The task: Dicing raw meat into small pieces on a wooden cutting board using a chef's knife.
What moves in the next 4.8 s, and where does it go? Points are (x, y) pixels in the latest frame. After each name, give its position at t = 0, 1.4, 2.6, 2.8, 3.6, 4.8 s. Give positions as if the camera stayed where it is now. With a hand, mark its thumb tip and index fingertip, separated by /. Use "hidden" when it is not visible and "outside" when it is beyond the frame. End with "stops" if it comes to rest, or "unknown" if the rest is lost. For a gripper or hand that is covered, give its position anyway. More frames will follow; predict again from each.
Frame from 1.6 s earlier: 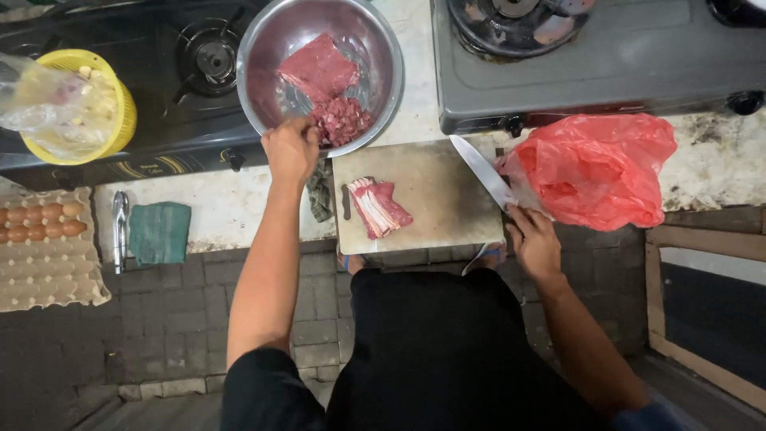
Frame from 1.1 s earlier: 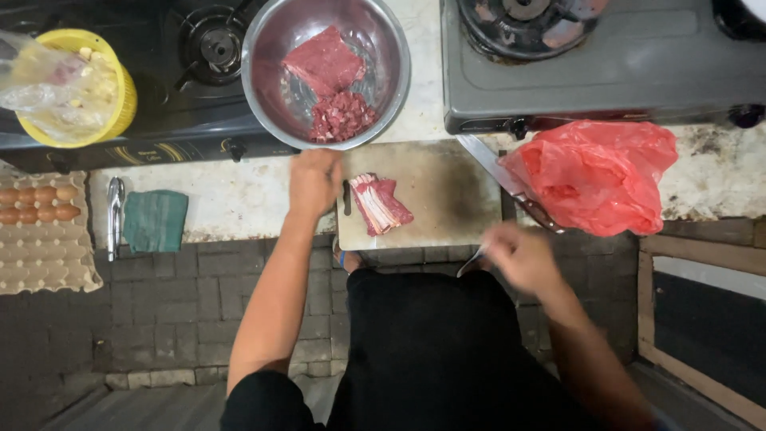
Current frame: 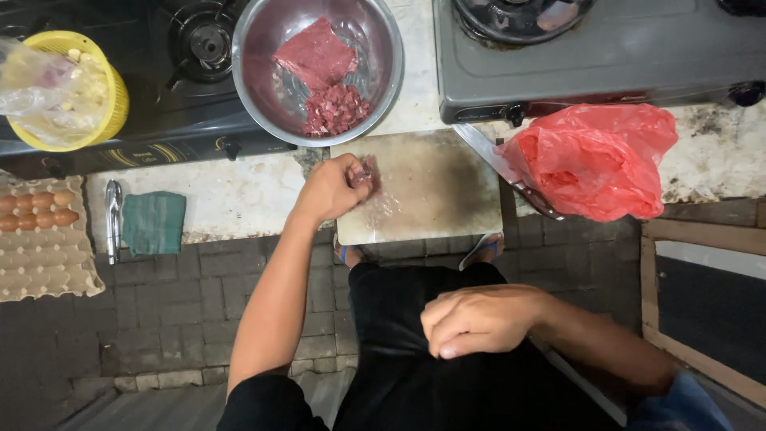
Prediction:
chef's knife: (507, 171) (506, 187) (475, 207) (472, 203) (465, 191) (469, 190)
fat-streaked slab of raw meat: (364, 178) (414, 194) (424, 196) (425, 195) (428, 194) (432, 193)
left hand: (364, 186)/(357, 183) (417, 178)/(406, 174) (414, 172)/(402, 168) (409, 170)/(398, 166) (434, 192)/(430, 184) (434, 191)/(429, 180)
right hand: (441, 354)/(444, 360) (524, 233)/(522, 195) (493, 252)/(486, 228) (496, 248)/(487, 223) (496, 229)/(482, 208) (504, 235)/(488, 212)

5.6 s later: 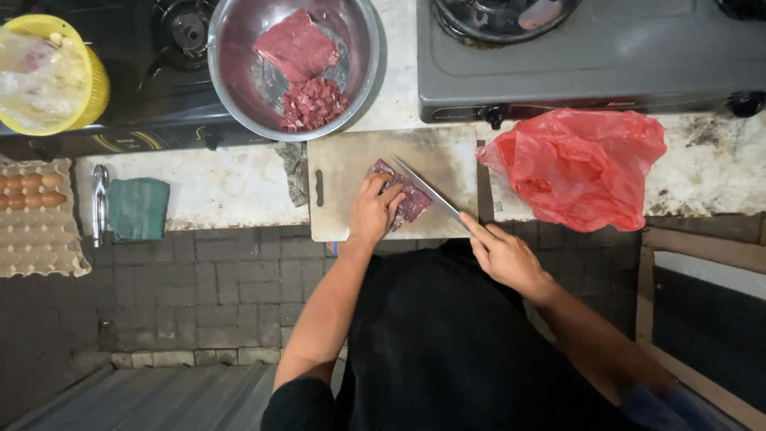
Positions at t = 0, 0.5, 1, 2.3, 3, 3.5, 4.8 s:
chef's knife: (442, 200) (417, 192) (415, 189) (439, 217) (445, 225) (447, 224) (431, 215)
fat-streaked slab of raw meat: (400, 195) (393, 190) (392, 188) (392, 206) (388, 200) (386, 199) (379, 204)
left hand: (403, 193)/(402, 187) (400, 192)/(400, 185) (402, 192)/(400, 186) (390, 196)/(385, 197) (411, 216)/(409, 203) (404, 228)/(404, 221) (377, 204)/(375, 205)
right hand: (474, 241)/(460, 216) (450, 233)/(434, 208) (445, 228)/(429, 205) (470, 258)/(466, 237) (478, 269)/(466, 242) (474, 268)/(463, 242) (464, 259)/(451, 233)

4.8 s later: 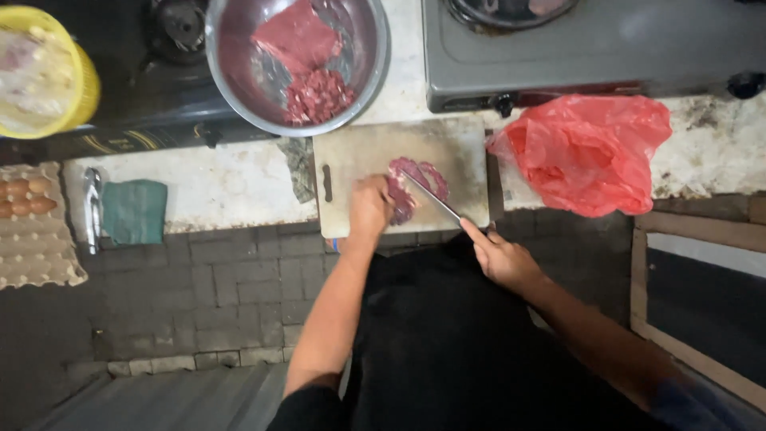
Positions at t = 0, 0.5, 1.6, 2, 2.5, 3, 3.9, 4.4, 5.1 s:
chef's knife: (444, 205) (438, 205) (477, 233) (487, 227) (489, 214) (486, 190) (467, 187) (439, 187) (435, 179)
fat-streaked slab of raw meat: (397, 196) (383, 211) (334, 173) (344, 168) stops
thin strip of raw meat: (436, 178) (436, 178) (431, 173) (436, 170) (445, 166) (451, 154) stops
left hand: (388, 196)/(386, 197) (372, 209)/(372, 205) (383, 162)/(389, 150) (395, 164)/(395, 160) (383, 144)/(386, 133) (417, 160)/(415, 148) (436, 217)/(443, 198) (422, 187)/(420, 180) (422, 179)/(419, 175)
right hand: (480, 247)/(465, 222) (469, 245)/(455, 219) (506, 279)/(500, 246) (509, 267)/(505, 236) (525, 262)/(513, 228) (503, 235)/(500, 202) (490, 234)/(487, 202) (466, 227)/(457, 201) (466, 220)/(455, 191)

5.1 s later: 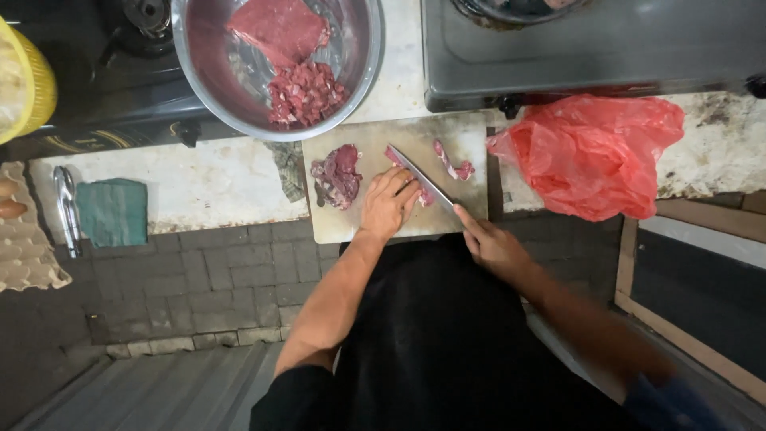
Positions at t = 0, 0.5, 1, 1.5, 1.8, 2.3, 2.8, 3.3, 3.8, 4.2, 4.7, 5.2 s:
chef's knife: (434, 189) (426, 181) (479, 248) (516, 248) (506, 242) (512, 236) (505, 234) (500, 232) (480, 230) (480, 215) (522, 224) (515, 224)
thin strip of raw meat: (450, 164) (450, 164) (450, 164) (450, 164) (450, 164) (450, 164) (450, 164) (450, 164) (450, 164) (450, 164) (450, 164) (465, 167)
thick strip of raw meat: (408, 175) (412, 178) (424, 187) (424, 189) (429, 192) (430, 193) (431, 195) (429, 168) (416, 180) (411, 179) (421, 176) hidden
left hand: (421, 189)/(418, 186) (422, 188)/(419, 184) (417, 189)/(411, 185) (428, 199)/(426, 192) (428, 209)/(420, 204) (430, 207)/(422, 205) (451, 212)/(447, 209) (432, 176)/(432, 152) (419, 196)/(412, 175) (404, 193)/(404, 182) (429, 177)/(423, 165) (463, 171)/(459, 168)
right hand: (466, 233)/(455, 203) (456, 223)/(441, 195) (513, 294)/(501, 261) (544, 302)/(545, 268) (525, 296)/(529, 265) (526, 287)/(533, 254) (518, 286)/(527, 253) (515, 278)/(521, 245) (501, 271)/(497, 238) (499, 262)/(499, 230) (526, 270)/(538, 237) (519, 276)/(532, 245)

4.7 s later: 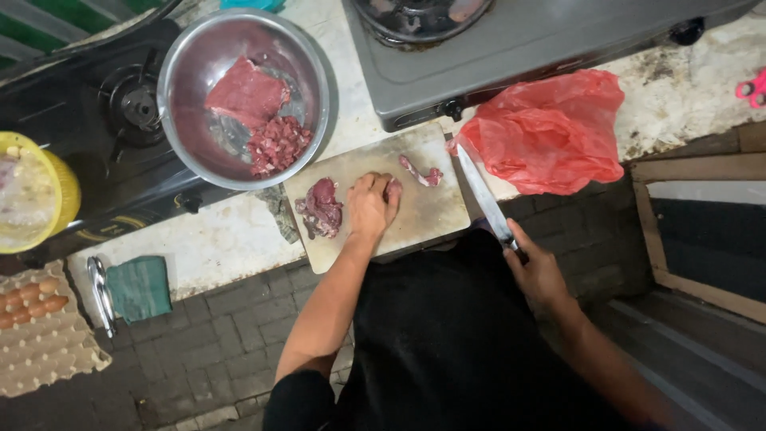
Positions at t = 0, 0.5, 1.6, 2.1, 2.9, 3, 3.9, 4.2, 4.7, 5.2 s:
chef's knife: (491, 208) (485, 210) (450, 219) (449, 216) (432, 214) (430, 214) (410, 200) (425, 207) (412, 205) (416, 214)
thin strip of raw meat: (419, 174) (429, 170) (385, 194) (396, 194) hidden hidden hidden hidden hidden hidden
thick strip of raw meat: (390, 188) hidden (379, 201) (387, 199) hidden hidden hidden hidden hidden hidden
left hand: (398, 187)/(391, 178) (427, 175)/(423, 173) (383, 214)/(373, 192) (404, 198)/(395, 188) (399, 199)/(395, 195) (399, 198)/(396, 195) (394, 194)/(394, 192) (400, 201)/(399, 199) (395, 210)/(392, 200) (392, 207)/(392, 204)
right hand: (506, 250)/(509, 216) (504, 258)/(506, 225) (482, 252)/(469, 224) (477, 251)/(469, 221) (467, 249)/(451, 226) (468, 250)/(451, 227) (451, 233)/(428, 215) (460, 240)/(442, 216) (445, 243)/(430, 217) (449, 249)/(434, 227)

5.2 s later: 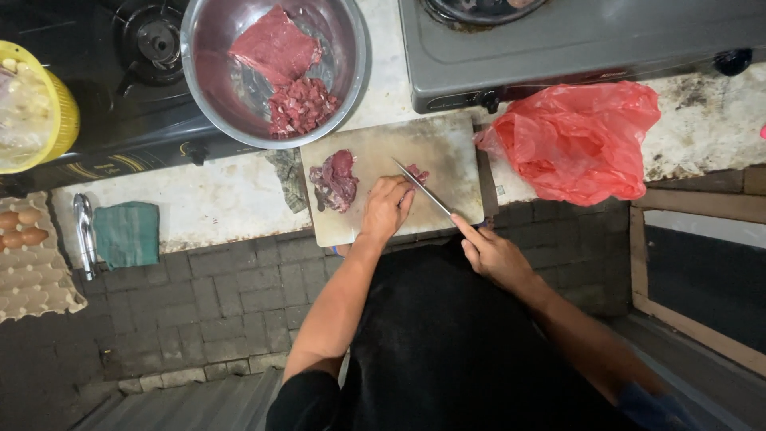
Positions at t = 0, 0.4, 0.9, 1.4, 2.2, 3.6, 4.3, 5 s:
chef's knife: (437, 201) (443, 208) (407, 174) (441, 201) (432, 205) (442, 187) (436, 198) (425, 192)
right hand: (465, 241)/(453, 216) (473, 250)/(457, 222) (431, 218)/(419, 185) (463, 234)/(454, 203) (461, 245)/(450, 217) (457, 228)/(457, 189) (458, 237)/(452, 207) (449, 242)/(441, 206)

